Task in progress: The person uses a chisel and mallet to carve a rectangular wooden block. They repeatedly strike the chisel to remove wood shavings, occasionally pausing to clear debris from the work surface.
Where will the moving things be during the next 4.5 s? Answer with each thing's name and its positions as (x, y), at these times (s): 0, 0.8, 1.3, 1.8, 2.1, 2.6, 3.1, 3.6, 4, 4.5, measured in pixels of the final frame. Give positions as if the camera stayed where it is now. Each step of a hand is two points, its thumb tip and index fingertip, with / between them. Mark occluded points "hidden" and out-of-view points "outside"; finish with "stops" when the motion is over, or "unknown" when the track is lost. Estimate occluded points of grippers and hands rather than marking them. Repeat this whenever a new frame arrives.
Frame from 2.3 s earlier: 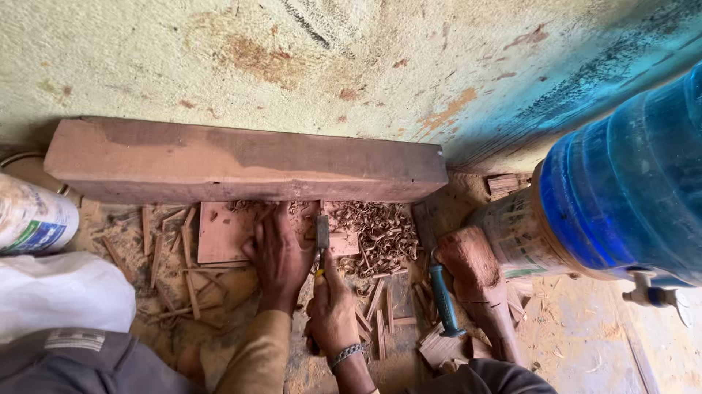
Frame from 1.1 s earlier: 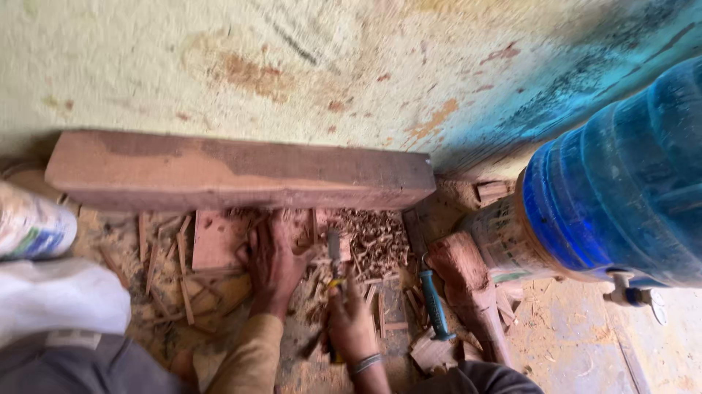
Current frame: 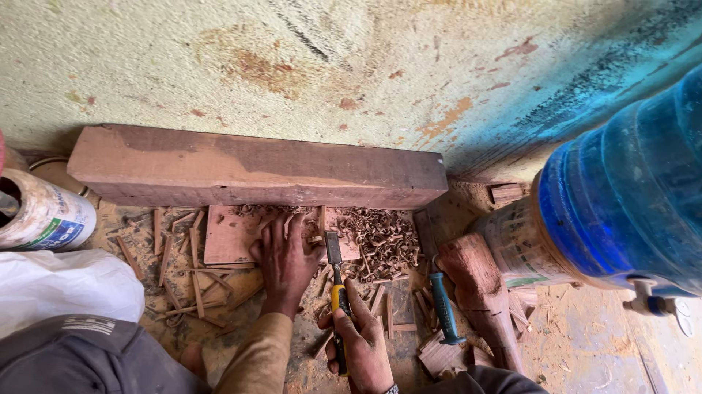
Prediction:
chisel with yellow and black handle: (338, 287) (333, 268) (336, 267) (334, 258) (367, 277) (363, 289) (338, 299) (332, 283) (331, 276) (328, 270)
left hand: (327, 252)/(299, 212) (330, 256)/(291, 210) (330, 249)/(291, 210) (333, 252)/(304, 211) (318, 239)/(307, 227) (330, 249)/(299, 214) (328, 253)/(293, 208) (322, 252)/(287, 205) stops
right hand: (340, 312)/(351, 285) (335, 284)/(345, 261) (337, 281)/(345, 262) (338, 269)/(343, 248) (370, 292)/(375, 266) (366, 302)/(372, 280) (342, 322)/(350, 292) (332, 302)/(339, 278) (332, 292)/(336, 271) (328, 285)/(337, 258)

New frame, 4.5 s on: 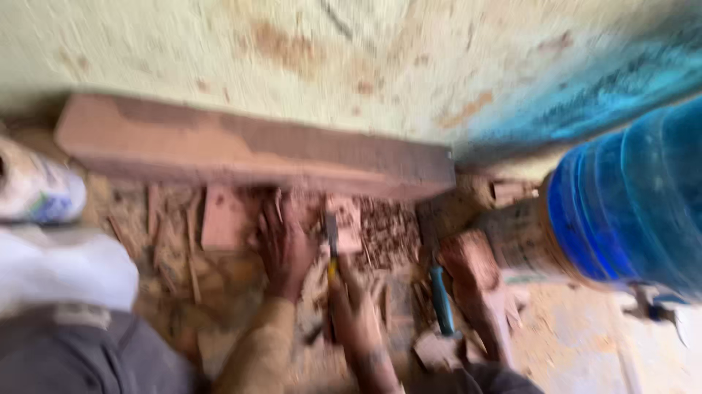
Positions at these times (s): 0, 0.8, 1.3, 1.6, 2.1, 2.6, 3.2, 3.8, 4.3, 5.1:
chisel with yellow and black handle: (332, 263) (377, 261) (376, 287) (366, 285) (341, 293) (336, 267) (330, 277) (332, 268) (368, 277) (373, 282)
left hand: (327, 240)/(289, 192) (333, 247)/(289, 194) (315, 225)/(312, 216) (328, 242)/(311, 217) (326, 243)/(303, 201) (321, 246)/(300, 198) (318, 236)/(295, 191) (313, 237)/(293, 186) (328, 243)/(306, 197) (314, 212)/(306, 209)
right hand: (332, 279)/(341, 251) (384, 272)/(388, 250) (379, 300)/(385, 275) (367, 300)/(374, 272) (341, 312)/(349, 281) (337, 279)/(342, 255) (333, 295)/(342, 268) (331, 280)/(341, 253) (366, 288)/(377, 258) (371, 298)/(382, 267)

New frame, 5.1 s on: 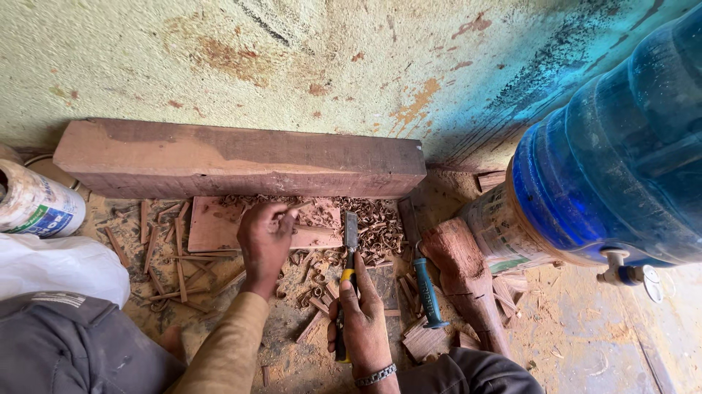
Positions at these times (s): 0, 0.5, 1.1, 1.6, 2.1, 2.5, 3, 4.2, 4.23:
chisel with yellow and black handle: (349, 269) (355, 267) (345, 272) (340, 274) (320, 283) (312, 276) (310, 262) stops
thin wooden strip: (296, 207) (304, 226) (310, 215) (309, 212) (312, 211) (308, 210) (310, 203) stops
left hand: (294, 210)/(286, 208) (306, 202)/(302, 197) (306, 191)/(296, 188) (308, 239)/(280, 194) (311, 236)/(269, 194) (308, 234)/(267, 193) (306, 232)/(270, 194) (316, 236)/(270, 198) (315, 235)/(270, 196)
right hand: (345, 283)/(359, 256) (349, 282)/(366, 253) (339, 285)/(355, 258) (333, 288)/(344, 269) (316, 304)/(329, 273) (304, 290)/(323, 261) (307, 272)/(322, 249) (314, 271)/(326, 246) (314, 271)/(325, 245)

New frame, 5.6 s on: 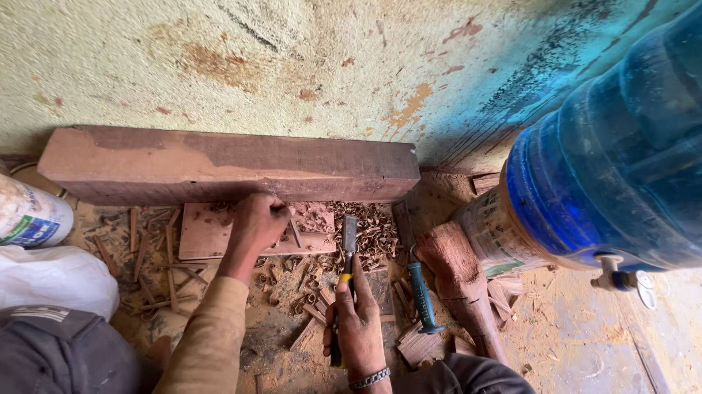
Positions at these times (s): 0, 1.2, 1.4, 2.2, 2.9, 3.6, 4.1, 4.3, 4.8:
chisel with yellow and black handle: (346, 275) (315, 289) (313, 284) (312, 270) (328, 269) (307, 283) (309, 256) (308, 269) (336, 280)
thin wooden strip: (295, 231) (306, 218) (305, 218) stops
left hand: (286, 214)/(286, 214) (306, 246)/(272, 205) (304, 244)/(271, 202) (303, 245)/(273, 205) (298, 246)/(292, 241) (307, 247)/(271, 215) (313, 244)/(270, 218) (307, 249)/(272, 218) (304, 244)/(295, 234)
right hand: (343, 286)/(357, 259) (317, 315)/(330, 283) (319, 300)/(321, 279) (319, 293)/(322, 272) (334, 292)/(337, 265) (308, 294)/(317, 269) (313, 270)/(321, 251) (310, 283)/(318, 262) (338, 299)/(345, 275)

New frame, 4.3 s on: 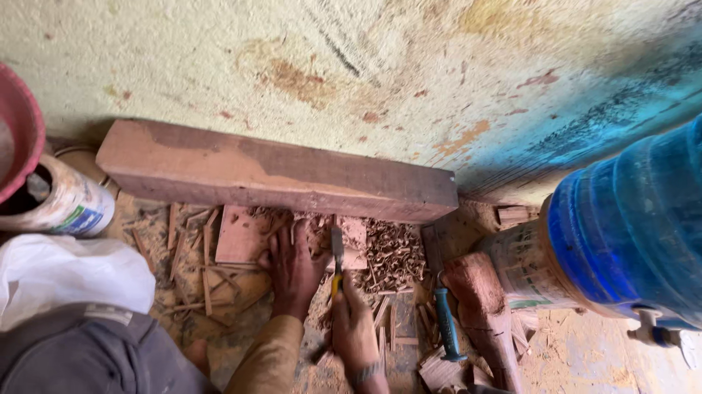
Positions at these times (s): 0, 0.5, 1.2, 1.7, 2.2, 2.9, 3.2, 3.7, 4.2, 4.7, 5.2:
chisel with yellow and black handle: (337, 276) (364, 289) (340, 288) (338, 258) (359, 270) (385, 302) (380, 307) (360, 311) (365, 307) (401, 309) (532, 302)
thin wooden strip: (332, 225) (329, 226) (335, 224) (330, 226) (330, 224) (330, 215) (299, 227) (298, 238) hidden hidden hidden
left hand: (334, 254)/(303, 220) (329, 248)/(321, 237) (325, 255)/(301, 208) (338, 245)/(298, 210) (329, 245)/(316, 216) (318, 196)/(326, 174) (295, 198)/(305, 183) (307, 213)/(312, 197) (227, 193)/(204, 173) (237, 191)/(221, 176) (311, 282)/(333, 259)
right hand: (339, 290)/(346, 269) (368, 309)/(372, 285) (341, 304)/(350, 279) (339, 273)/(347, 256) (361, 284)/(366, 261) (387, 325)/(393, 300) (382, 327)/(388, 302) (360, 330)/(369, 305) (364, 328)/(367, 309) (391, 339)/(386, 312) (477, 318)/(493, 314)

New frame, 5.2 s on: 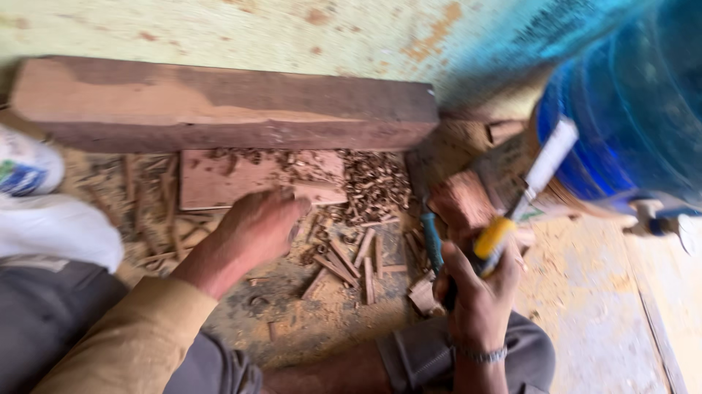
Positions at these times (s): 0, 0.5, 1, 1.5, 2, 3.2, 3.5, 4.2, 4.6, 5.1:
chisel with yellow and black handle: (507, 221) (519, 208) (507, 209) (502, 209) (474, 205) (426, 209) (426, 207) (366, 229) (321, 244) (317, 245)
thin wooden strip: (363, 247) (363, 247) (374, 239) (354, 211) (294, 163) (307, 171) stops
left hand: (277, 231)/(299, 205) (329, 261)/(340, 250) (358, 236)/(371, 226) (349, 203)/(343, 180) (290, 162)/(288, 142) (300, 197)/(299, 180) (299, 190)/(293, 187) (301, 197)/(284, 163) (301, 197)/(280, 155) (300, 197)/(276, 150)
right hand: (449, 245)/(466, 240) (480, 224)/(484, 218) (471, 226)/(473, 219) (467, 228)/(465, 223) (446, 225)/(442, 218) (406, 232)/(404, 230) (408, 232)/(405, 228) (357, 260)/(367, 237) (316, 274)/(336, 243) (314, 277)/(330, 250)

